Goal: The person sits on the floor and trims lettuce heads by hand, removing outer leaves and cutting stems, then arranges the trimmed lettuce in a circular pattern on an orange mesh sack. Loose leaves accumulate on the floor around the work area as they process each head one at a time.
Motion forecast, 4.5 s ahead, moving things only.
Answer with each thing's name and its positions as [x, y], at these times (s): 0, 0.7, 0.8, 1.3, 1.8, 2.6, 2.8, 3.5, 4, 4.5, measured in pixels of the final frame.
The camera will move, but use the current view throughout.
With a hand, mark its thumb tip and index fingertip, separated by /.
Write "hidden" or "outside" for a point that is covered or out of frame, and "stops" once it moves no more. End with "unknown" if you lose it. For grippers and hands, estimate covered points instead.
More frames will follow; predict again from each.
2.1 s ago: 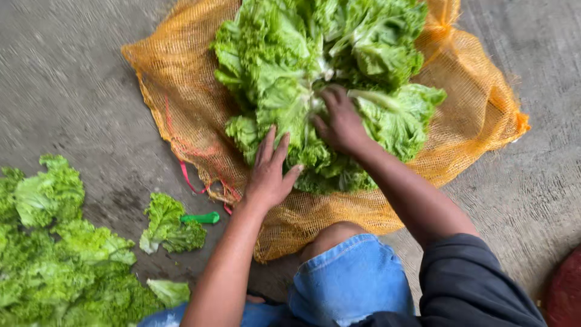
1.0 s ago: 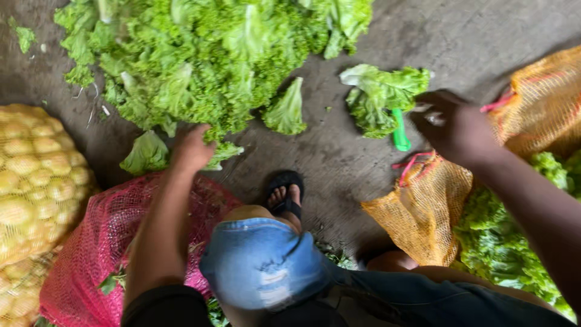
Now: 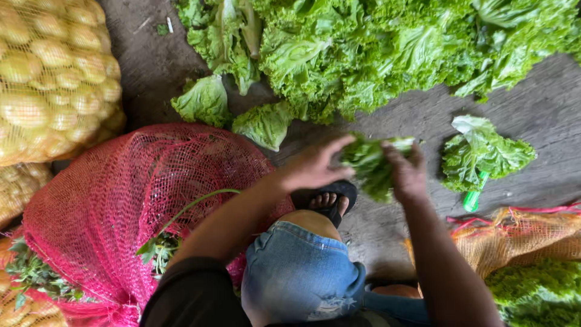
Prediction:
bunch of small lettuce pieces: [374, 164] [350, 177] [349, 173] [399, 177] [390, 151] outside outside outside hidden hidden
left hand: [343, 165]/[343, 136] [328, 128]/[323, 127] [349, 137]/[348, 136] [220, 96]/[200, 73] [345, 127]/[356, 96] outside outside [485, 305]/[511, 299] [547, 280]/[578, 260] [393, 113]/[381, 82]
right hand: [390, 144]/[396, 140] [352, 164]/[357, 137] [348, 159]/[352, 134] [398, 165]/[407, 153] [395, 150]/[428, 98] outside outside outside [525, 324]/[541, 326] outside

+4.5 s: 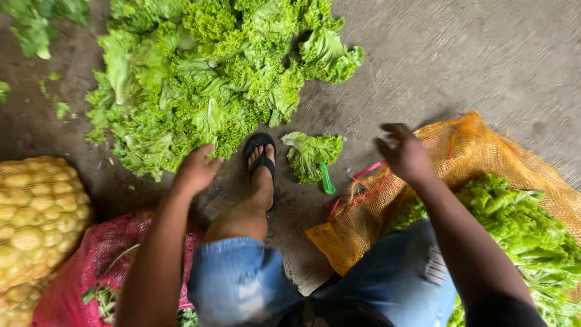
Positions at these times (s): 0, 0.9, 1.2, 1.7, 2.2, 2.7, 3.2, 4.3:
bunch of leafy lettuce heads: [329, 56] [326, 57] [322, 64] [251, 169] [231, 177] [257, 172] [232, 181] [247, 174]
left hand: [222, 159]/[212, 146] [250, 178]/[250, 171] [251, 180]/[251, 173] [217, 159]/[234, 142] [210, 168]/[212, 160] [250, 160]/[242, 143] [223, 166]/[214, 158] [243, 167]/[236, 150]
right hand: [380, 146]/[386, 129] [316, 84]/[333, 45] [331, 80]/[331, 57] [279, 175]/[266, 162] [278, 111]/[287, 69] [269, 160]/[265, 129] [259, 97]/[257, 65] [274, 175]/[266, 154]

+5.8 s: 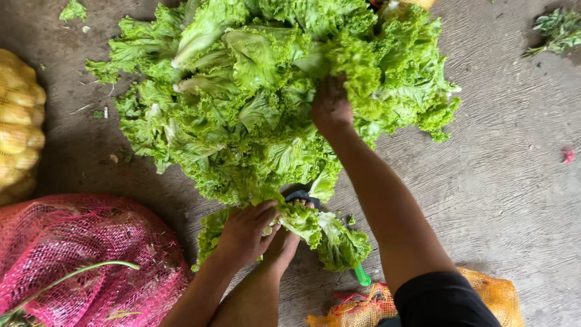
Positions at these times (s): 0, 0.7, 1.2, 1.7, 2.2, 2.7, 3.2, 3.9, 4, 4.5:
bunch of leafy lettuce heads: [263, 225] [290, 218] [351, 253] [417, 292] outside outside outside outside outside outside
frilly green lettuce head: [350, 68] [403, 102] outside outside outside stops
left hand: [277, 229]/[276, 212] [290, 220]/[290, 204] unknown
right hand: [312, 102]/[311, 76] [435, 146]/[445, 123] outside outside outside outside outside outside outside outside

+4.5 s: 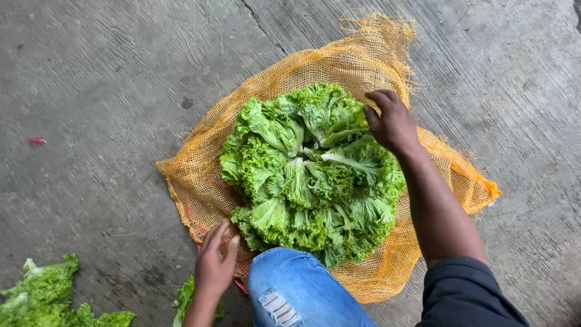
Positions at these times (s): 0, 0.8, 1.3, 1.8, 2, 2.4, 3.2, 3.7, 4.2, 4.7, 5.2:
small lettuce head with pale stem: [186, 300] [186, 300] [186, 300] [186, 300] [186, 300] [186, 300] [186, 300] [186, 300] [186, 300] [186, 300] [198, 291]
pale ragged lettuce head: [356, 150] [357, 144] [326, 108] [271, 144] [232, 192] [209, 216] [199, 257] [201, 266] [177, 297] [206, 232] [72, 236]
small curly lettuce leaf: hidden hidden hidden hidden hidden hidden hidden [179, 212] [100, 189] [110, 181] [110, 181]
left hand: [238, 240]/[227, 221] [240, 283]/[233, 269] [251, 282]/[244, 266] [209, 199]/[193, 170] [195, 192]/[187, 154] [184, 235]/[163, 195] [153, 301]/[127, 256] [170, 299]/[164, 274] outside outside outside
right hand: [354, 118]/[357, 100] [334, 126]/[329, 119] [324, 130]/[328, 121] [309, 133]/[296, 119] [267, 178]/[251, 163] [237, 203]/[227, 182] [211, 244]/[200, 231] [184, 243]/[186, 243] [135, 265]/[122, 249] [169, 263]/[166, 250] [213, 305]/[183, 304]

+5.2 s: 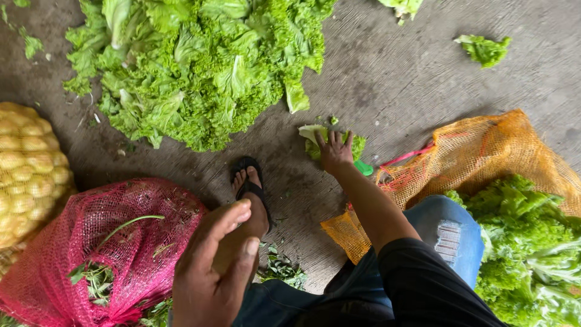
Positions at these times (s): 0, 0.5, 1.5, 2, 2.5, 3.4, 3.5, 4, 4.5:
small lettuce head with pale stem: [331, 144] [357, 69] [358, 78] stops
small lettuce bunch: hidden hidden [356, 155] [360, 208] [389, 179] hidden hidden hidden hidden
bunch of long-stemmed lettuce: hidden hidden hidden hidden hidden outside outside [179, 5] outside
left hand: [253, 238]/[241, 205] [233, 211]/[222, 173] [300, 40]/[300, 39] [263, 65]/[265, 56] [368, 144]/[392, 130] [222, 30]/[221, 15] [197, 11]/outside [155, 3]/outside outside
right hand: [319, 161]/[316, 128] [334, 90]/[339, 71] [355, 148]/[380, 139] [359, 202]/[388, 197] [371, 219]/[413, 202] unknown

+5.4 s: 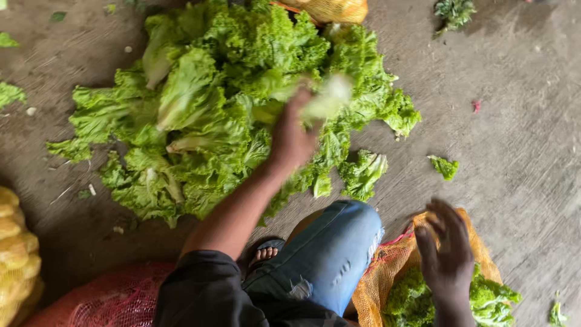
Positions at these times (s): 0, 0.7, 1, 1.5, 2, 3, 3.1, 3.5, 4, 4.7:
bunch of long-stemmed lettuce: [309, 102] [419, 231] [402, 220] [387, 207] [395, 196] [417, 204] [442, 217] [459, 244] [433, 245] outside
left hand: [317, 122]/[302, 86] [175, 132]/[159, 110] [173, 112]/[160, 94] [296, 115]/[314, 93] [411, 179]/[434, 160] [348, 142]/[358, 128] [246, 111]/[254, 98] [181, 143]/[177, 137] [291, 116]/[273, 90] outside
right hand: [421, 229]/[440, 205] [445, 234]/[443, 228] [417, 230]/[424, 217] [406, 212]/[414, 189] [413, 192]/[427, 174] [439, 199]/[450, 186] [472, 214]/[481, 205] [504, 243]/[508, 237] [457, 234]/[474, 213] outside/[540, 323]

